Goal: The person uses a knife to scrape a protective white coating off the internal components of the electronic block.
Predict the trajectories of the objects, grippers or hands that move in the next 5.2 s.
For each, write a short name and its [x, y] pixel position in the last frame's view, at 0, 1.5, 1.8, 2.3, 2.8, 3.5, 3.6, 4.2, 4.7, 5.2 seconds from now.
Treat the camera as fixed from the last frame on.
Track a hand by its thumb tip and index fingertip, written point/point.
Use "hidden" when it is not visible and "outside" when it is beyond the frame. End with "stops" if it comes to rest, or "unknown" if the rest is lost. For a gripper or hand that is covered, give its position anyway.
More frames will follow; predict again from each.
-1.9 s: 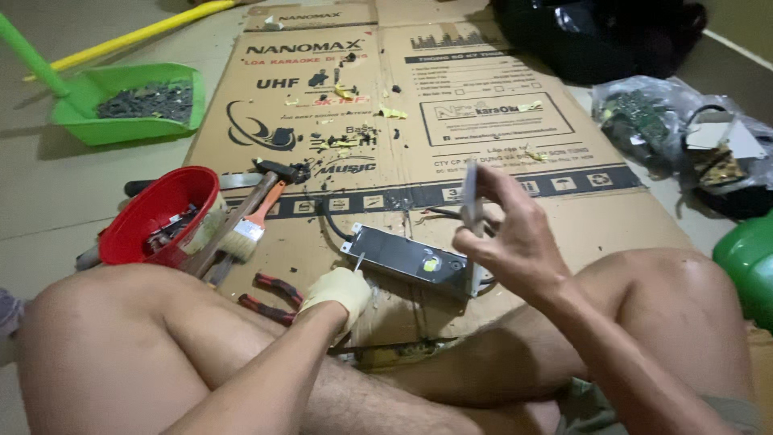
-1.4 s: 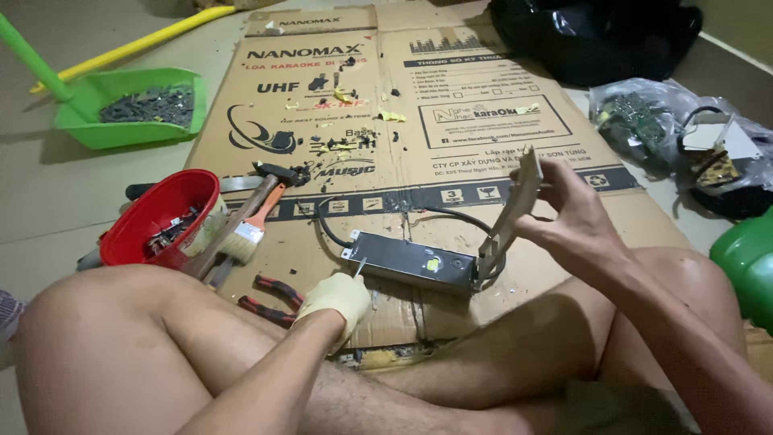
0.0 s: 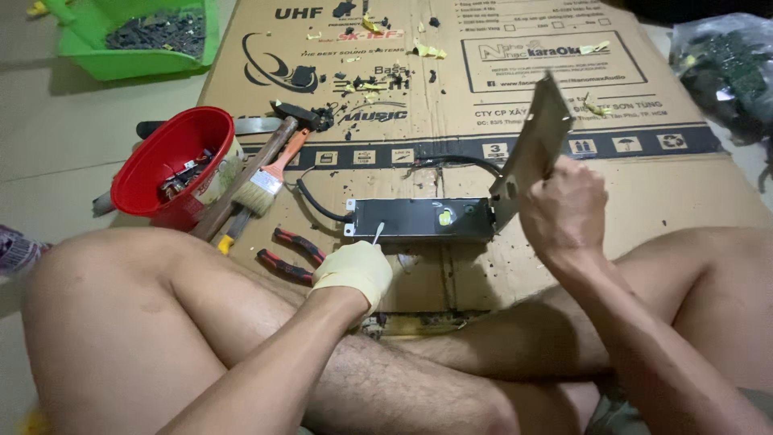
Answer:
metal cover plate with white lining: [533, 145] [556, 187] [554, 196] [471, 232] [459, 243] [449, 230] stops
small scraping knife: [377, 237] [374, 238] [372, 223] [394, 239] [424, 254] [434, 262] [437, 261] [433, 257] [436, 254] hidden
left hand: [378, 247]/[367, 269] [376, 250]/[373, 284] [372, 238]/[368, 258] [394, 263]/[394, 254] [413, 272]/[421, 253] [423, 285]/[428, 288] [426, 283]/[428, 284] [431, 273]/[429, 282] [424, 266]/[424, 272] [449, 270]/[448, 274]
right hand: [553, 184]/[542, 192] [554, 201]/[541, 187] [540, 211]/[535, 191] [484, 238]/[505, 223] [455, 274]/[465, 270] [438, 268]/[446, 270] [438, 267]/[447, 267] [438, 266]/[450, 265] [437, 267]/[446, 270] [441, 265]/[453, 265]

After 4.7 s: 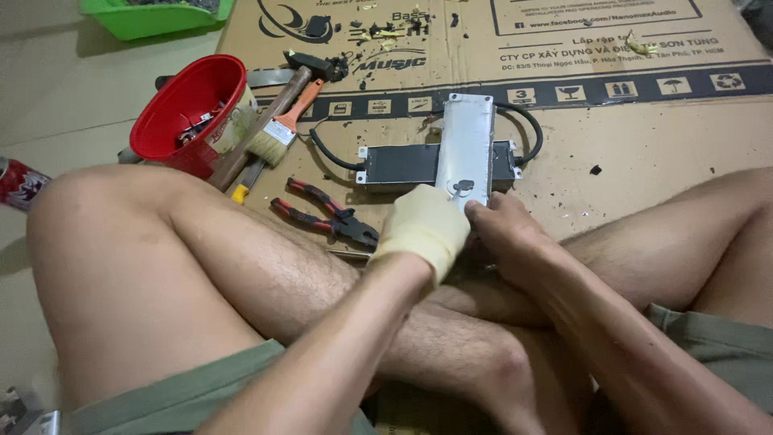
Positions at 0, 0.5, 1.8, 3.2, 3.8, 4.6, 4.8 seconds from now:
metal cover plate with white lining: [465, 158] [468, 159] [475, 159] [478, 225] [458, 240] [474, 205] [453, 190]
small scraping knife: [454, 197] hidden hidden [437, 204] [434, 200] [452, 216] [448, 212]
left hand: [441, 208]/[442, 217] [468, 212]/[467, 218] [461, 206]/[463, 209] [415, 216]/[433, 242] [424, 220]/[428, 232] [445, 244]/[456, 223] [439, 232]/[445, 223]
right hand: [455, 210]/[465, 217] [459, 206]/[473, 211] [463, 206]/[473, 207] [519, 180]/[534, 172] [467, 197]/[482, 196] [524, 179]/[539, 170] [504, 162]/[528, 137]

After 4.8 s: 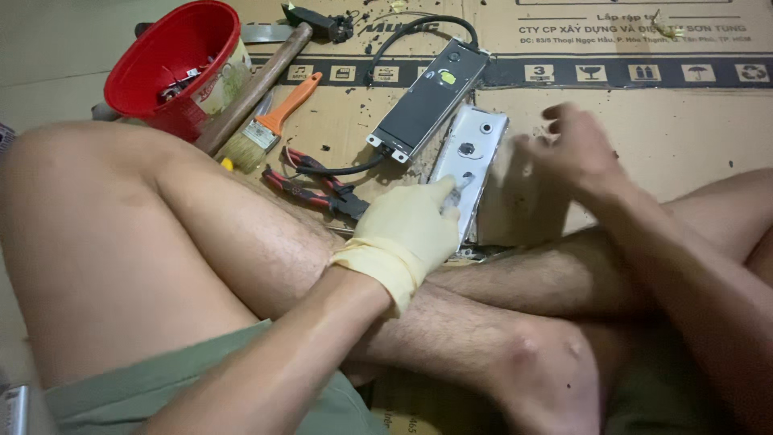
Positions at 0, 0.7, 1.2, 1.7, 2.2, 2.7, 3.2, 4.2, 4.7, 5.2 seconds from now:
metal cover plate with white lining: [464, 169] [463, 160] [463, 154] [465, 145] [468, 150] [470, 127] [470, 150] [466, 147] [467, 144] [468, 138]
small scraping knife: [457, 193] [465, 166] [468, 163] hidden hidden hidden hidden hidden hidden hidden
left hand: [446, 214]/[452, 205] [453, 197]/[456, 188] [458, 188]/[458, 188] [469, 185]/[471, 192] [462, 179]/[460, 189] [476, 175]/[470, 186] [470, 190]/[465, 198] [464, 206]/[458, 208] [473, 193]/[463, 194] [476, 185]/[471, 189]
right hand: [518, 143]/[544, 117] [471, 197]/[490, 124] [472, 199]/[492, 125] [472, 199]/[493, 124] [474, 192]/[494, 123] [473, 194]/[492, 124] [475, 197]/[494, 123] [471, 191]/[494, 122] [474, 196]/[491, 125] [480, 196]/[491, 125]

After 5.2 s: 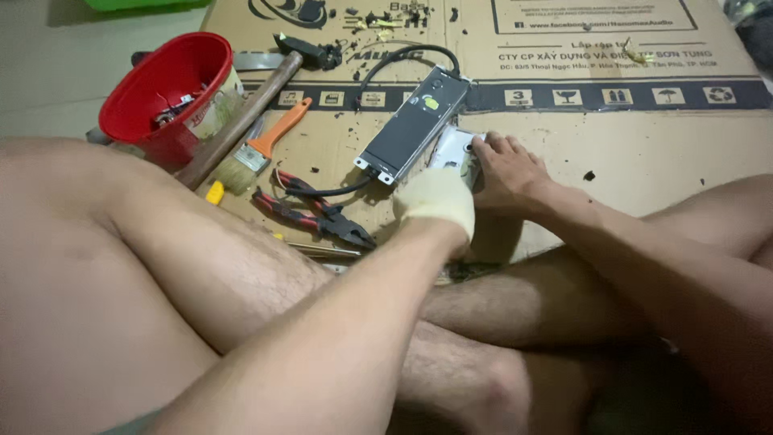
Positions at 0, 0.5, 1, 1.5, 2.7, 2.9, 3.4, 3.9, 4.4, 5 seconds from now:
metal cover plate with white lining: [449, 160] [450, 163] [455, 145] [454, 148] [457, 197] [444, 200] [440, 200] [439, 209] [448, 191] [441, 206]
small scraping knife: hidden hidden hidden hidden hidden hidden [428, 204] [428, 199] [418, 186] [430, 192]
left hand: [458, 205]/[454, 208] [447, 207]/[451, 212] [459, 207]/[456, 204] [463, 196]/[462, 200] [454, 175]/[451, 183] [427, 180]/[425, 195] [431, 223]/[425, 236] [423, 209]/[424, 220] [409, 201]/[415, 203] [429, 216]/[429, 226]
right hand: [463, 214]/[472, 146] [460, 213]/[473, 143] [459, 215]/[472, 143] [458, 209]/[471, 144] [461, 206]/[470, 145] [458, 195]/[472, 147] [444, 195]/[447, 192] [462, 175]/[469, 149] [472, 192]/[482, 144] [442, 233]/[463, 147]

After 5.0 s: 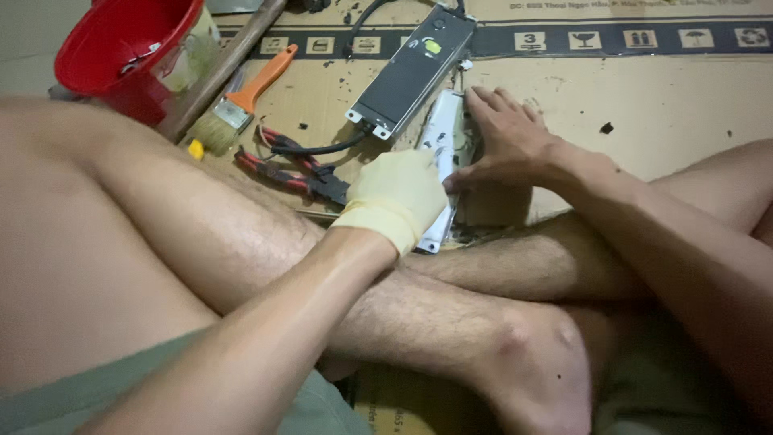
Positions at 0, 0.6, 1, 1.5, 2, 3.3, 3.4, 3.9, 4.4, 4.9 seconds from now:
metal cover plate with white lining: [442, 163] [440, 159] [440, 157] [440, 160] [445, 154] [440, 135] [446, 136] [440, 158] [444, 136] [446, 129]
small scraping knife: [430, 147] [428, 153] [431, 151] [425, 154] hidden [438, 139] [437, 142] [431, 155] [439, 141] [446, 135]
left hand: [429, 174]/[429, 185] [428, 182]/[427, 182] [429, 179]/[430, 175] [415, 184]/[419, 187] [412, 172]/[408, 177] [431, 167]/[430, 175] [429, 163]/[430, 172] [418, 178]/[420, 180] [436, 174]/[438, 183] [444, 171]/[442, 177]

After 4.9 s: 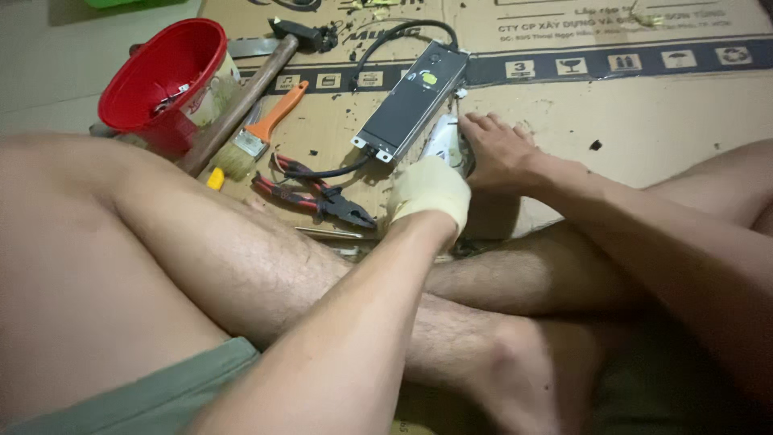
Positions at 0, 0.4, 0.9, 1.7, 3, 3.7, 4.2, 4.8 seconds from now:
left hand: [444, 188]/[442, 195] [436, 193]/[437, 202] [431, 190]/[432, 200] [431, 178]/[430, 185] [443, 195]/[440, 207] [434, 194]/[434, 204] [430, 196]/[430, 205] [439, 187]/[439, 193]

